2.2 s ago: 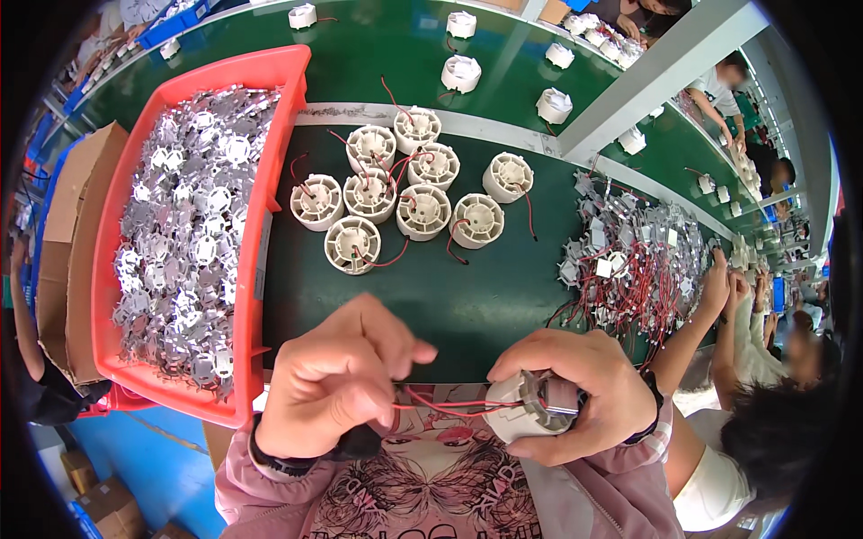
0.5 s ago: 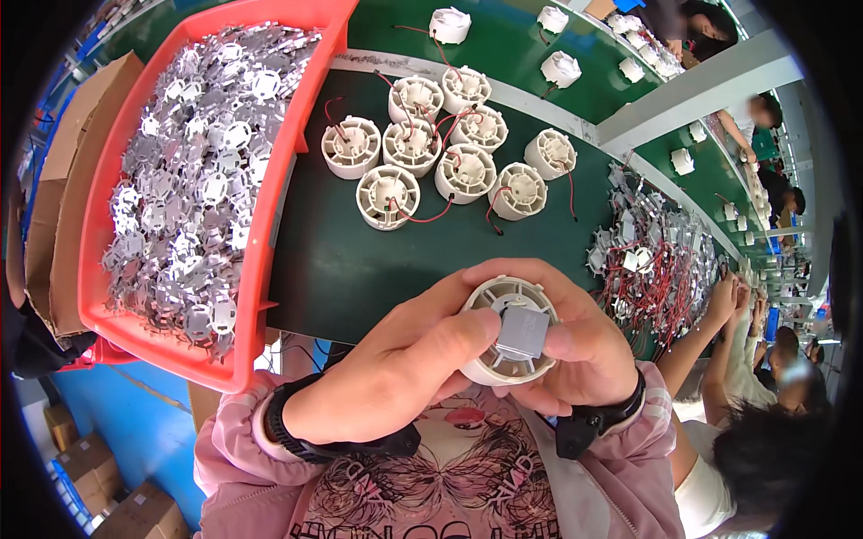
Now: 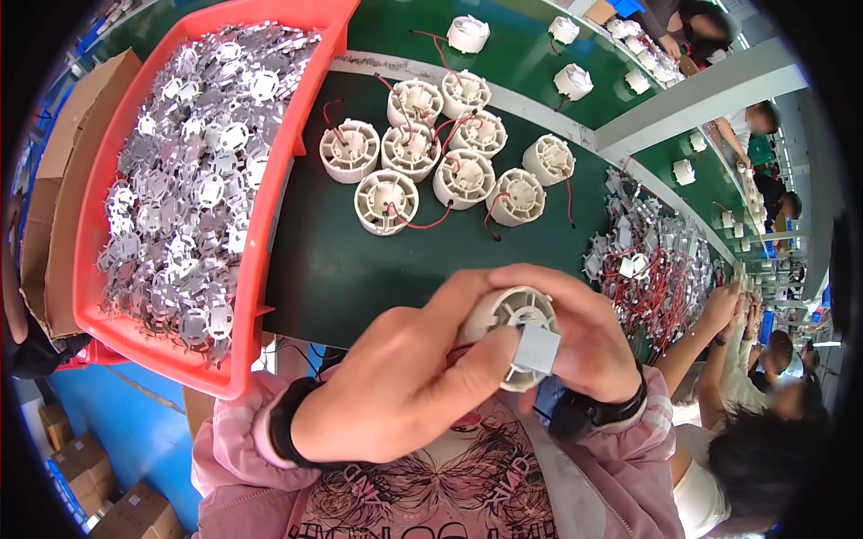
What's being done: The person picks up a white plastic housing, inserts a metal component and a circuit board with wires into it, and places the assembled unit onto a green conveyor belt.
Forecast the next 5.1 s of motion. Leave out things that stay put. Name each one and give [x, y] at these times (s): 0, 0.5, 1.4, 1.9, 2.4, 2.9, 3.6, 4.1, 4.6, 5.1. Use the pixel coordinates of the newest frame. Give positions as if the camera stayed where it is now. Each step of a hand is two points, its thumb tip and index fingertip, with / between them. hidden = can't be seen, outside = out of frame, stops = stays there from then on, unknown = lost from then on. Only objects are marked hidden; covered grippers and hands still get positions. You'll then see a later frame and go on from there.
white housing with wired metal component: [511, 338] [513, 344] [563, 81] [591, 81] [638, 86] stops
white plastic housing: [468, 34] [468, 34] [468, 34] [535, 33] [460, 274] [462, 276] [462, 276] [462, 276] [472, 265] [406, 250]
white plastic housing: [684, 171] [684, 171] [684, 171] [684, 171] [684, 171] [684, 171] [684, 171] [721, 220] [755, 280] [476, 282]
white plastic housing: [673, 165] [673, 165] [673, 165] [673, 165] [673, 165] [673, 165] [669, 185] [701, 189] [788, 210] [510, 231]
left hand: [507, 336]/[502, 297] [496, 368]/[482, 315] [407, 294]/[417, 291] [406, 282]/[417, 283] [399, 290]/[400, 273] [401, 301]/[399, 274] [393, 297]/[395, 284] [403, 292]/[403, 281] [470, 321]/[481, 283] [449, 312]/[455, 260]
right hand: [549, 370]/[492, 275] [486, 395]/[518, 288] [559, 75]/[569, 62] [540, 71]/[524, 28] [453, 316]/[457, 261] [820, 256]/[809, 217] [656, 170]/[668, 159] [643, 154]/[644, 133] [752, 242]/[780, 175] [471, 251]/[526, 201]

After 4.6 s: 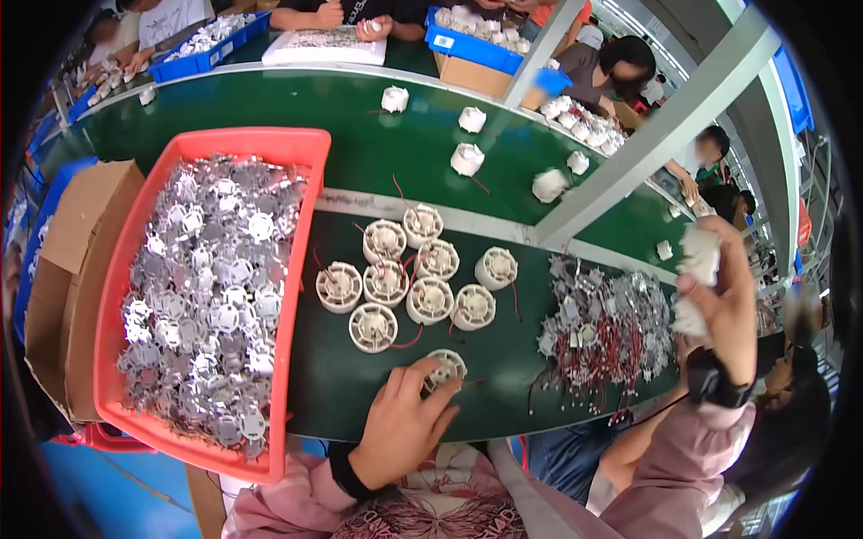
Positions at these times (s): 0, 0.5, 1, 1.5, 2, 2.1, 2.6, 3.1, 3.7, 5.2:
white plastic housing: [442, 371] [391, 368] [388, 369] [388, 369] [388, 369] [388, 369] [388, 369] [388, 369] [388, 369] hidden
white plastic housing: [690, 313] [454, 389] [446, 377] [430, 342] stops
white plastic housing: [699, 253] [469, 338] [524, 349] [501, 315] stops
white plastic housing: hidden [485, 163] [485, 163] [485, 163] [502, 178] [501, 178] [470, 193] [474, 259] stops
white plastic housing: [467, 159] [467, 159] [467, 159] [467, 159] hidden hidden hidden [505, 195] [504, 247] [504, 247]
white plastic housing: hidden hidden hidden hidden hidden hidden hidden [448, 140] [448, 140] [466, 469]
white plastic housing: hidden hidden hidden hidden hidden hidden [377, 101] [377, 101] [377, 101] [425, 507]
left hand: [449, 412]/[452, 382] [431, 408]/[429, 369] [440, 410]/[458, 377] [433, 421]/[458, 399] [366, 411]/[369, 392] [364, 410]/[367, 390] [360, 408]/[367, 387] [359, 409]/[366, 389] [358, 408]/[367, 388] [494, 479]/[502, 447]
right hand: [674, 288]/[692, 221] [441, 358]/[477, 313] [497, 375]/[537, 327] [543, 350]/[563, 288] [502, 186]/[509, 162] [496, 197]/[497, 168] [469, 224]/[463, 195] [495, 207]/[501, 190] [508, 247]/[484, 227] [462, 489]/[449, 473]

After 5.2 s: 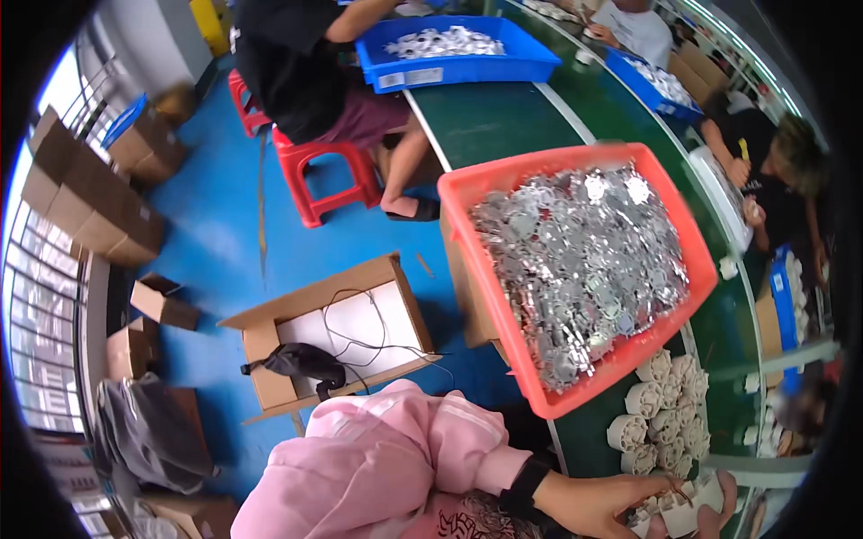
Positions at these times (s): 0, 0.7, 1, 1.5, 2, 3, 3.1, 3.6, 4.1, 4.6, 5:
white plastic housing: [704, 442] [704, 442] [704, 442] [704, 442] [680, 451] [686, 456] stops
white plastic housing: [661, 515] [662, 467] stops
white plastic housing: [704, 499] [654, 521] [630, 495] [643, 479] [648, 487] stops
white plastic housing: [728, 267] [728, 267] [728, 267] [728, 267] [728, 267] [728, 267] [728, 267] [727, 347] [744, 434] [705, 444] [705, 444]
left hand: [657, 533]/[679, 518] [582, 440]/[621, 411] [587, 441]/[636, 404] [604, 443]/[657, 391] [642, 407]/[654, 345] [569, 425]/[575, 411] [565, 428]/[571, 419] [558, 431]/[562, 425] [580, 421]/[583, 414] [575, 437]/[584, 431] [585, 497]/[605, 497]
right hand: [638, 526]/[689, 501] [640, 521]/[669, 510] [604, 501]/[639, 502] [616, 472]/[677, 455] [697, 415]/[715, 413] [752, 371]/[759, 348] [747, 361]/[755, 336] [724, 357]/[731, 334] [726, 443]/[748, 422] [719, 483]/[729, 475] outside

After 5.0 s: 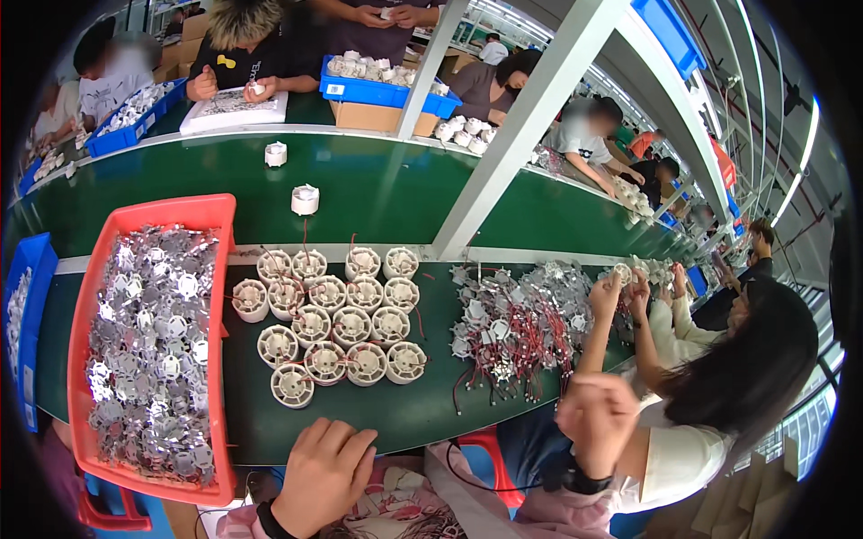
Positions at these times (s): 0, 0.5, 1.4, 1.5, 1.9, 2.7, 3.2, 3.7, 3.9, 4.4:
white plastic housing: [305, 199] [305, 199] [305, 199] [305, 199] [305, 199] [305, 199] [305, 199] [305, 199] [305, 199] [407, 215]
metal component with circuit board and wires: hidden [504, 357] [451, 373] [449, 390] [428, 420] [408, 428] [413, 427] [408, 419] [390, 431] [378, 436]
left hand: [367, 453]/[371, 436] [398, 422]/[399, 399] [425, 421]/[428, 386] [433, 424]/[437, 387] [410, 437]/[410, 434] [396, 433]/[396, 448] [396, 422]/[395, 431] [408, 429]/[401, 433] [393, 441]/[382, 440] [374, 444]/[370, 441]
right hand: [590, 395]/[582, 394] [499, 354]/[497, 337] [461, 384]/[460, 364] [460, 395]/[461, 376] [432, 442]/[420, 395] [424, 449]/[410, 421] [421, 435]/[410, 413] [433, 437]/[427, 402] [453, 238]/[449, 220] [394, 221]/[396, 196]

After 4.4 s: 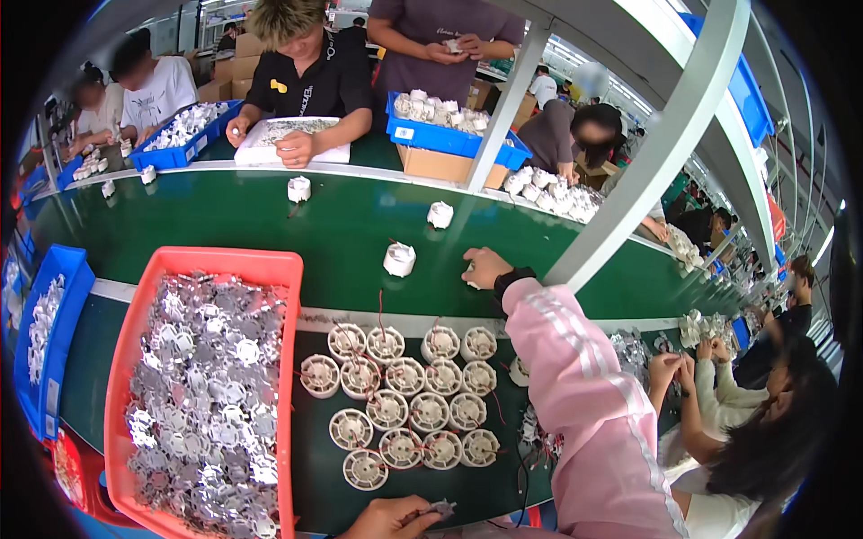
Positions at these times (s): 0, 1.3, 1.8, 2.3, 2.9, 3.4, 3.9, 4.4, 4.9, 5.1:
white plastic housing: [473, 275] outside [360, 494] [343, 499] stops
white plastic housing: [399, 259] [483, 501] [459, 494] [452, 483] [452, 483] [453, 490] [453, 501] [463, 503] [471, 508] [468, 507]
metal component with circuit board and wires: [441, 509] [434, 532] [388, 505] [390, 530] [469, 532] [481, 528] [476, 529] [480, 514] stops
left hand: [436, 517]/[432, 514] outside [384, 515]/[375, 506] [382, 538]/[369, 530] [458, 535]/[458, 529] [436, 516]/[453, 491] [434, 519]/[436, 499] [438, 519]/[440, 511] [470, 537]/[458, 490] [469, 533]/[459, 486]
right hand: [460, 281]/[462, 253] [441, 527]/[506, 484] [454, 514]/[468, 483] [478, 535]/[490, 506] outside/[467, 518] [487, 536]/[477, 508] [487, 534]/[471, 511] [488, 529]/[476, 499] stops

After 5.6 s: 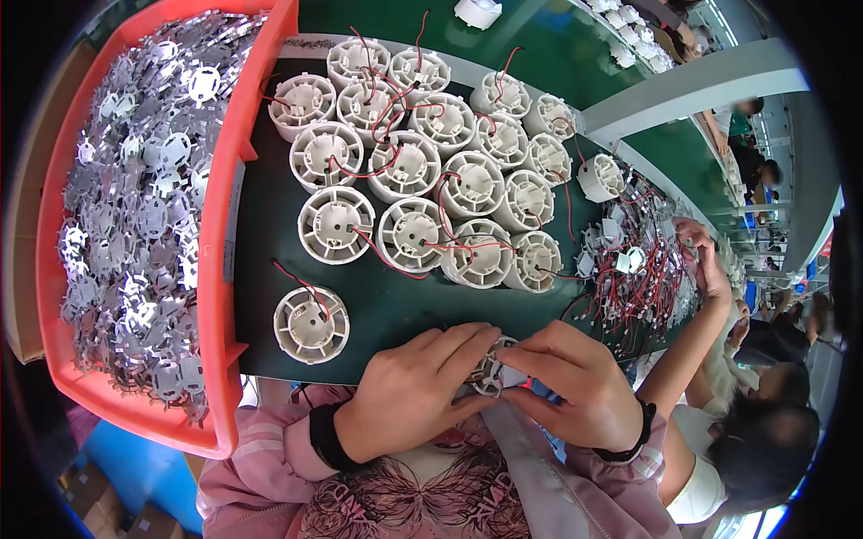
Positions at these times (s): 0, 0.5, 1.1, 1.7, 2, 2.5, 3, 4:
white plastic housing: [491, 367] [493, 364] [494, 369] [494, 369] [524, 398] [540, 431] [526, 418] [509, 396]
metal component with circuit board and wires: [503, 373] [501, 368] [502, 373] [508, 365] [553, 390] [558, 421] [532, 407] [518, 385]
left hand: [482, 396]/[490, 328] [484, 397]/[492, 328] [482, 402]/[495, 335] [486, 407]/[482, 346] [484, 416]/[484, 393] [489, 412]/[502, 363] [538, 419]/[520, 372] [492, 384]/[502, 344]
right hand: [514, 398]/[505, 353] [509, 392]/[508, 349] [503, 378]/[495, 341] [491, 403]/[492, 331] [497, 441]/[514, 348] [505, 468]/[534, 385] [585, 421]/[504, 298] [558, 418]/[469, 337]

